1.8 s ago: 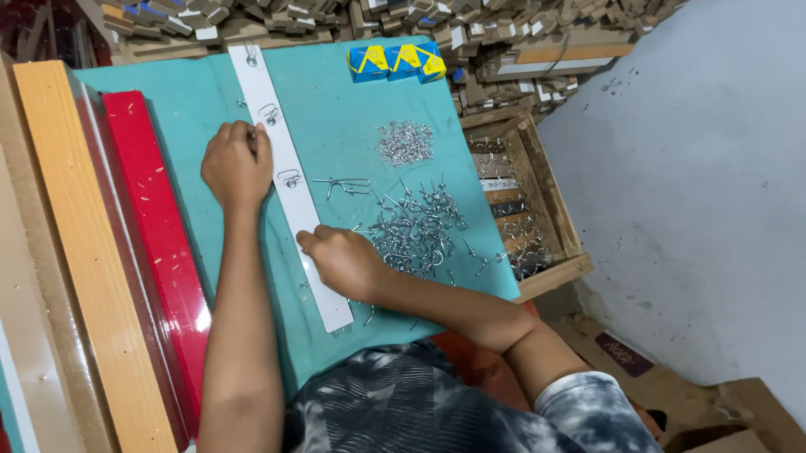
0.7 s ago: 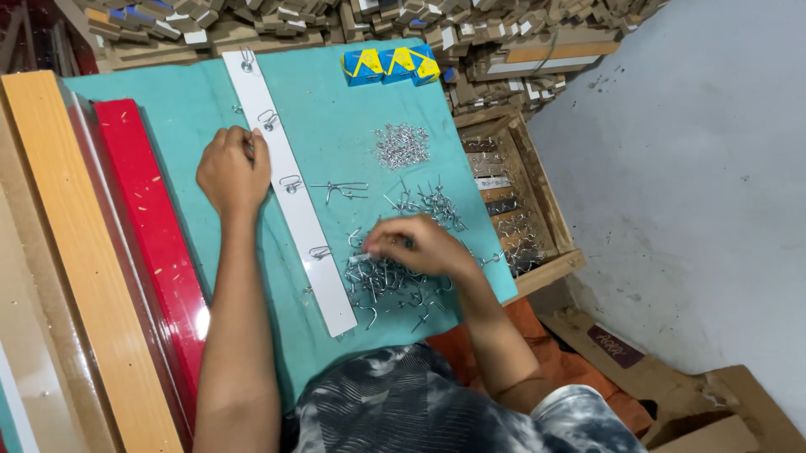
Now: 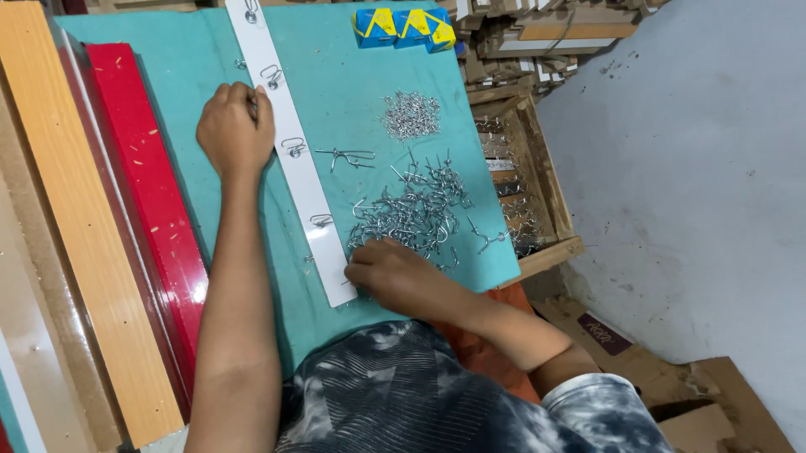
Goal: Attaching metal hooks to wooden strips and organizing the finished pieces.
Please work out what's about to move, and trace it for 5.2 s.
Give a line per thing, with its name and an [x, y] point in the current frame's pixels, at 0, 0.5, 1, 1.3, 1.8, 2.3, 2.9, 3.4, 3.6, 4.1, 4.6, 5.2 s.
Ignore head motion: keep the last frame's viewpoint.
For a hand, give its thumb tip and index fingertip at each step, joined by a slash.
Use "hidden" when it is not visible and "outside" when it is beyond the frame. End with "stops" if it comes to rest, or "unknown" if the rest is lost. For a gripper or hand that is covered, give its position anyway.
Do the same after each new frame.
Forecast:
white wooden strip: [293, 154] [293, 154] [293, 154] [293, 154] [293, 154] [293, 154] [293, 154] [293, 154] [290, 163] [296, 164] [299, 161] [304, 76]
left hand: [260, 90]/[251, 105] [259, 90]/[253, 106] [263, 93]/[233, 47] [387, 186]/[394, 133] [368, 204]/[374, 139] [335, 184]/[346, 124] [311, 175]/[315, 122] [301, 163]/[268, 132] [306, 163]/[273, 134] [311, 174]/[273, 144] [288, 171]/[243, 145] [303, 222]/[263, 189]
right hand: [358, 279]/[355, 283] [331, 287]/[334, 289] [426, 40]/[352, 15] [431, 32]/outside [419, 43]/outside [370, 46]/outside [325, 45]/outside [256, 117]/[275, 89] [244, 118]/[283, 69] [256, 79]/[275, 97] [237, 82]/[275, 83] outside

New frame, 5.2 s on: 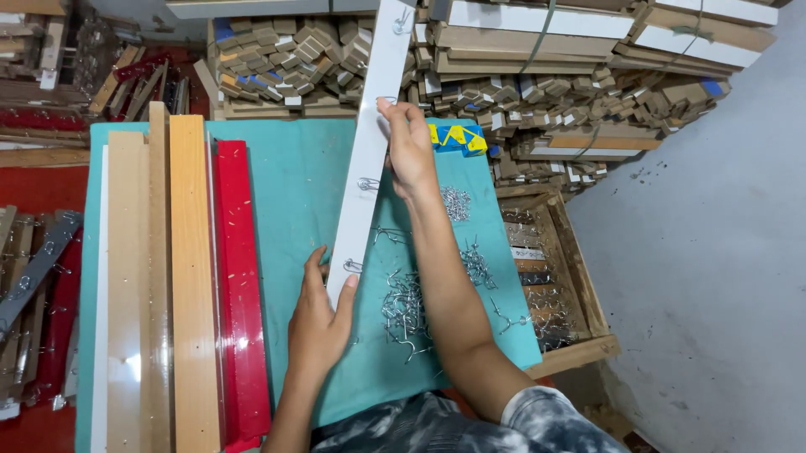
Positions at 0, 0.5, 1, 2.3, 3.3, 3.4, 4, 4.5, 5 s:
white wooden strip: [368, 170] [430, 193] [564, 264] [536, 334] [552, 338] [552, 338] [552, 338] [552, 338] hidden
left hand: [350, 276]/[322, 248] [345, 290]/[343, 270] [475, 308]/[466, 283] [534, 340]/[522, 334] [605, 317]/[604, 309] [612, 316]/[616, 305] [281, 322]/[262, 295] [265, 334]/[233, 300] [269, 319]/[244, 283]
right hand: [385, 103]/[385, 113] [479, 145]/[467, 143] [641, 248]/[613, 239] [545, 328]/[541, 323] [527, 295]/[524, 280] [513, 275]/[508, 264] [324, 327]/[309, 320] [213, 271]/[187, 259] [248, 234]/[213, 225]

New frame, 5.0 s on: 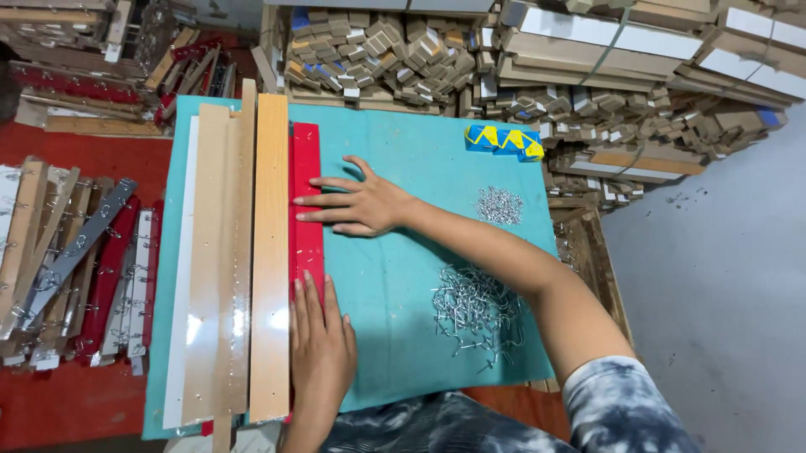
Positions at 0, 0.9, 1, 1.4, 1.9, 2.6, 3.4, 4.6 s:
red wooden strip: [310, 258] [310, 258] [310, 258] [310, 258] [310, 258] [339, 248] [344, 255] [414, 200]
left hand: [344, 317]/[328, 279] [330, 313]/[320, 277] [336, 313]/[315, 279] [339, 313]/[310, 281] [346, 311]/[323, 275] [357, 307]/[347, 268] [358, 307]/[334, 277] [410, 293]/[411, 274]
right hand: [331, 229]/[299, 216] [328, 175]/[316, 135] [332, 249]/[306, 214] [369, 141]/[368, 115] [367, 135]/[380, 103] [354, 144]/[354, 112] [383, 157]/[372, 146] [449, 131]/[418, 124]

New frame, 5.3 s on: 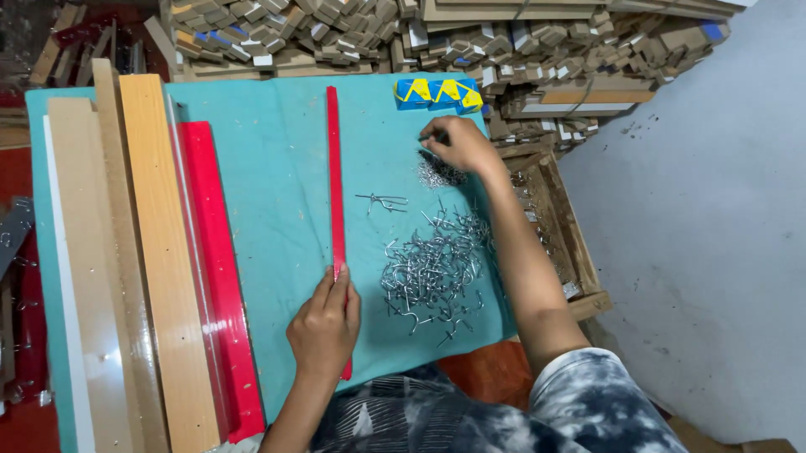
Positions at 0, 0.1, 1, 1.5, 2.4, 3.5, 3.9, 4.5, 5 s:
red wooden strip: [338, 229] [340, 228] [341, 231] [342, 237] [343, 242] stops
small metal screw eye: hidden hidden [354, 127] [334, 127] [326, 135] stops
left hand: [348, 284]/[345, 267] [354, 286]/[349, 268] [342, 240]/[321, 214] [356, 191]/[324, 153] [342, 190]/[319, 152] stops
right hand: [425, 143]/[422, 138] [427, 151]/[426, 143] [353, 140]/[354, 133] [336, 127]/[332, 126] [327, 136]/[331, 131] [322, 143]/[323, 136] [322, 142]/[331, 143] [321, 144]/[326, 137] [331, 143]/[321, 123]

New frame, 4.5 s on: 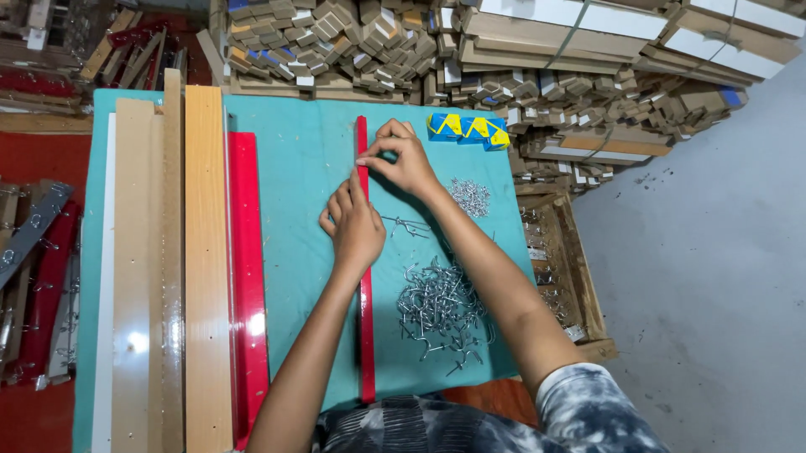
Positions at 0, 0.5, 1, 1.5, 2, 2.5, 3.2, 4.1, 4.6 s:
red wooden strip: [365, 260] [365, 260] [365, 259] [364, 257] [365, 261] [347, 257] stops
small metal screw eye: [360, 160] [363, 158] [363, 157] [365, 154] [361, 158] [340, 153] hidden hidden hidden
left hand: [370, 210]/[353, 172] [370, 210]/[354, 172] [371, 210]/[355, 173] [370, 209]/[355, 172] [371, 214]/[355, 174] [351, 208]/[333, 167] stops
right hand: [358, 163]/[363, 157] [368, 163]/[362, 144] [358, 161]/[364, 154] [371, 155]/[364, 137] [358, 161]/[367, 160] [335, 156]/[337, 147] [344, 162]/[351, 158] [339, 154]/[348, 160] [348, 157]/[352, 157]

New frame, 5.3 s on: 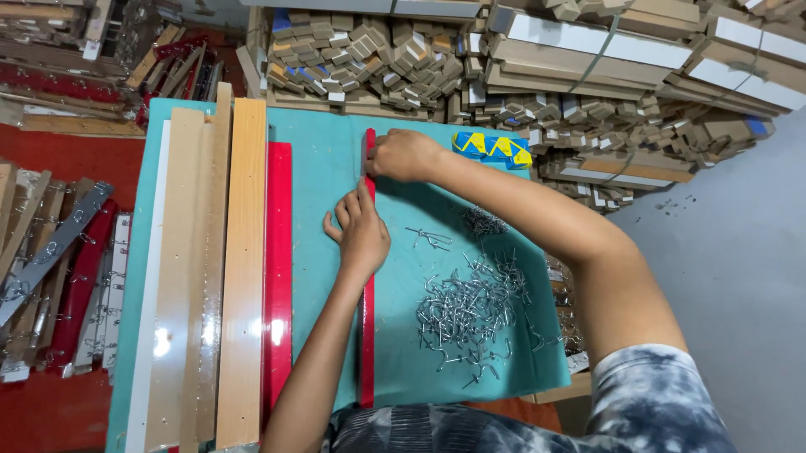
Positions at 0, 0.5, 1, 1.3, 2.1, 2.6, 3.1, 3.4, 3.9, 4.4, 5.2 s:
red wooden strip: [369, 269] [369, 268] [369, 268] [369, 269] [369, 271] [370, 271] [366, 265] [362, 250] [368, 235] [374, 233] [372, 230]
small metal screw eye: hidden hidden hidden hidden hidden hidden hidden hidden hidden [481, 212] [462, 229]
left hand: [376, 222]/[362, 183] [375, 221]/[361, 183] [375, 221]/[361, 182] [375, 222]/[361, 183] [377, 223]/[363, 184] [378, 225]/[363, 186] [374, 220]/[361, 181] [372, 203]/[357, 169] [372, 215]/[353, 175] [381, 316]/[371, 272] [388, 343]/[362, 287]
right hand: [381, 165]/[385, 167] [368, 177]/[371, 166] [366, 166]/[374, 174] [372, 175]/[374, 167] [369, 167]/[376, 175] [371, 168]/[368, 172] [377, 158]/[390, 165] [492, 178]/[490, 187] [482, 211]/[484, 207] [482, 213]/[486, 214] [468, 232]/[465, 227]

